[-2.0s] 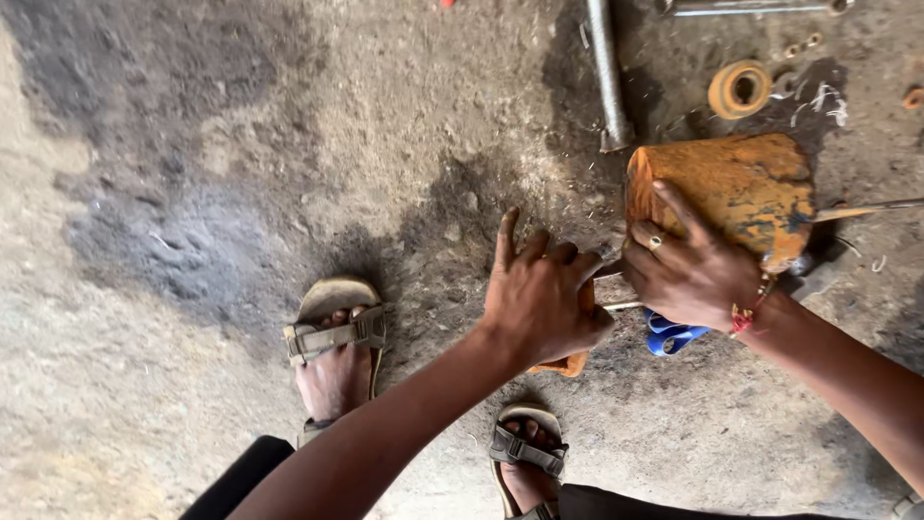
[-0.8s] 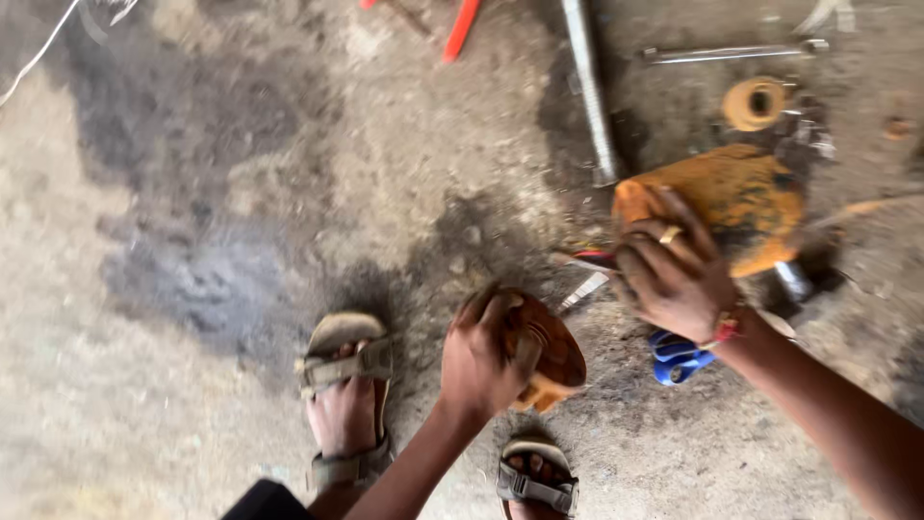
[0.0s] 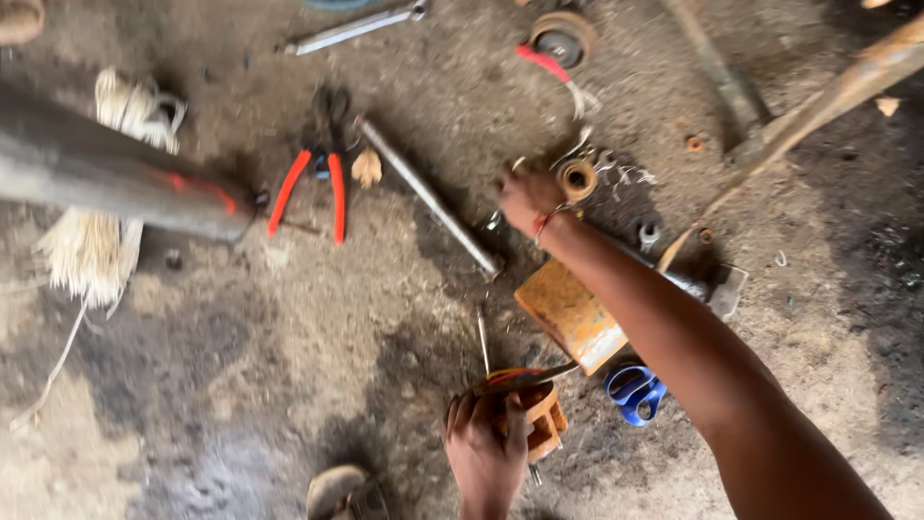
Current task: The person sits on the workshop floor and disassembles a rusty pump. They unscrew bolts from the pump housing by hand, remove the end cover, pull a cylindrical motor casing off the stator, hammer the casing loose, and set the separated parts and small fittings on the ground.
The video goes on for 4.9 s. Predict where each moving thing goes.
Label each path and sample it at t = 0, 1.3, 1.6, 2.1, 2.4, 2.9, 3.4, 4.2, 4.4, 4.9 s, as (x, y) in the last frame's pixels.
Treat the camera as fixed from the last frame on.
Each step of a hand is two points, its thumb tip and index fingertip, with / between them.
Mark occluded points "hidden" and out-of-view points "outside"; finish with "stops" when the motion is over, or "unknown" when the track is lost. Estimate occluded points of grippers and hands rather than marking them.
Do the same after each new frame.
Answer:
rusty cylindrical motor casing: (573, 313) (573, 313) (573, 313) (573, 313) (573, 313) (573, 313) (599, 324) (542, 335) (482, 320) (420, 287)
rusty pump end cover with stud: (530, 416) (499, 425) (489, 431) (507, 431) (485, 438) (482, 437) (453, 440) (465, 440) (386, 471) (307, 431)
flat power cable with colored wire ends: (729, 188) (729, 188) (729, 188) (729, 188) (680, 227) (705, 227) outside (696, 324) stops
left hand: (507, 397)/(503, 391) (470, 402)/(479, 400) (460, 406)/(465, 395) (521, 463)/(493, 394) (480, 491)/(473, 423) (516, 450)/(482, 389) (649, 357)/(660, 289) (432, 461)/(445, 420) (371, 503)/(370, 480) (313, 488)/(286, 407)
right hand: (506, 186)/(500, 167) (610, 188)/(598, 159) (739, 251)/(760, 259) (682, 331)/(680, 309) (645, 283)/(651, 256) (684, 252)/(688, 251) (863, 162)/(890, 140) (550, 362)/(557, 336) (499, 323)/(488, 317) (511, 334)/(504, 335)

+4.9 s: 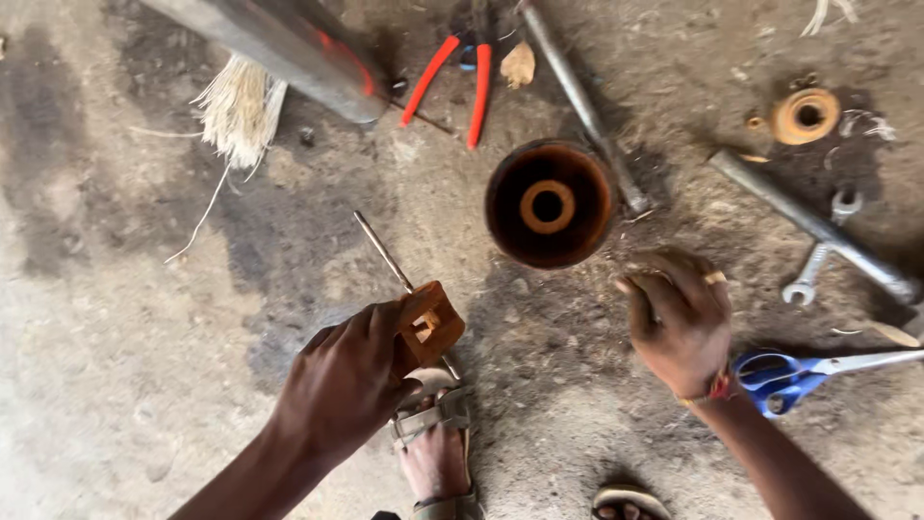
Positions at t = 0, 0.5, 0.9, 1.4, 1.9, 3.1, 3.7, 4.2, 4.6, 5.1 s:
rusty pump end cover with stud: (419, 329) (511, 214) (561, 182) (581, 189) (473, 247) (411, 282) stops
small rusty round bushing: (806, 116) (806, 116) (806, 116) (806, 116) (806, 116) (804, 122) (589, 273) (582, 261) (631, 321) (618, 301)
left hand: (416, 383)/(403, 302) (499, 272)/(485, 193) (574, 267)/(572, 228) (582, 283)/(562, 119) (503, 311)/(448, 173) (474, 105)/(475, 80) (516, 92)/(524, 24) (507, 92)/(516, 33) stops
right hand: (643, 285)/(635, 283) (659, 351)/(654, 347) (684, 354)/(677, 351) (735, 322)/(728, 301) (677, 284)/(702, 233) (803, 160)/(810, 95) (573, 297)/(579, 233) (572, 272)/(604, 231) (623, 338)/(658, 273) (603, 309)/(643, 248)

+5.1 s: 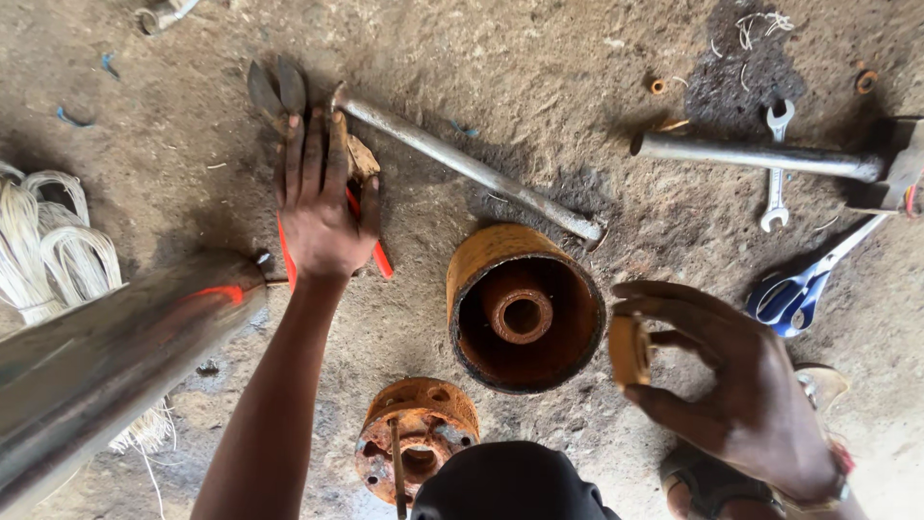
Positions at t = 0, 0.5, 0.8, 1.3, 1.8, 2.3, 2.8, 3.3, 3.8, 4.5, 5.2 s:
rusty cylindrical motor casing: (525, 308) (525, 308) (525, 308) (525, 308) (531, 313) (543, 350) (730, 322) (735, 330) stops
small rusty round bushing: (628, 351) (615, 339) (581, 318) (642, 320) (599, 378) (599, 378) (599, 378) (599, 378) (599, 378) (586, 376) (749, 339)
left hand: (369, 174)/(329, 116) (367, 173)/(330, 117) (365, 171)/(331, 115) (364, 171)/(333, 114) (359, 171)/(329, 115) (357, 170)/(328, 115) (360, 175)/(332, 119) (355, 176)/(329, 121) (355, 180)/(326, 125) (348, 177)/(315, 125) (343, 175)/(313, 123)
right hand: (629, 390)/(627, 303) (611, 366)/(623, 305) (573, 349)/(592, 293) (646, 321)/(662, 308) (579, 282)/(611, 301) (608, 366)/(610, 337) (778, 295)/(769, 265) (539, 262)/(526, 253) (501, 295)/(493, 298) (558, 389)/(596, 349) (702, 345)/(760, 310)

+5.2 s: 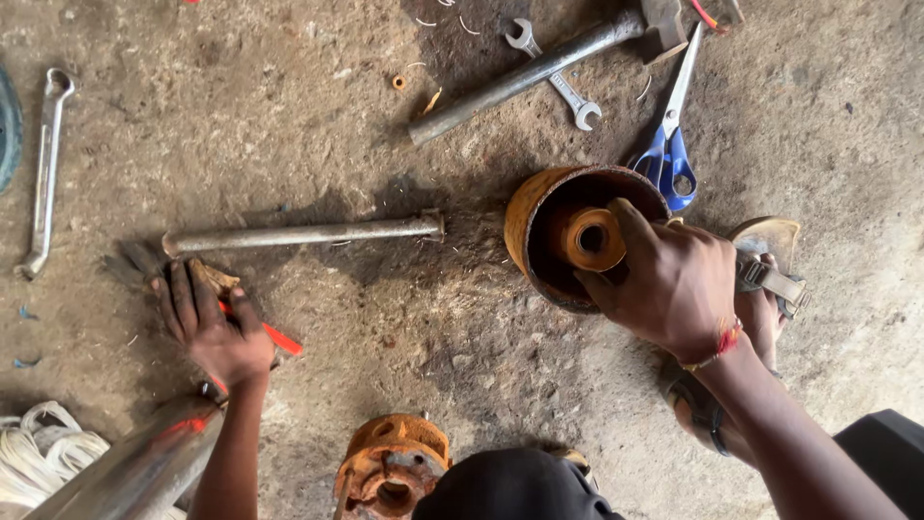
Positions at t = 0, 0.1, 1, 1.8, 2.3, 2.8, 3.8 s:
rusty cylindrical motor casing: (585, 238) (585, 238) (585, 238) (585, 238) (582, 244) (565, 249) (592, 198)
small rusty round bushing: (593, 240) (595, 240) (603, 238) (695, 241) hidden hidden (670, 224)
right hand: (586, 261)/(614, 202) (581, 267)/(610, 198) (594, 265)/(614, 210) (670, 256)/(716, 223) (615, 219)/(622, 208) (594, 211)/(617, 194) (581, 146)/(575, 135)

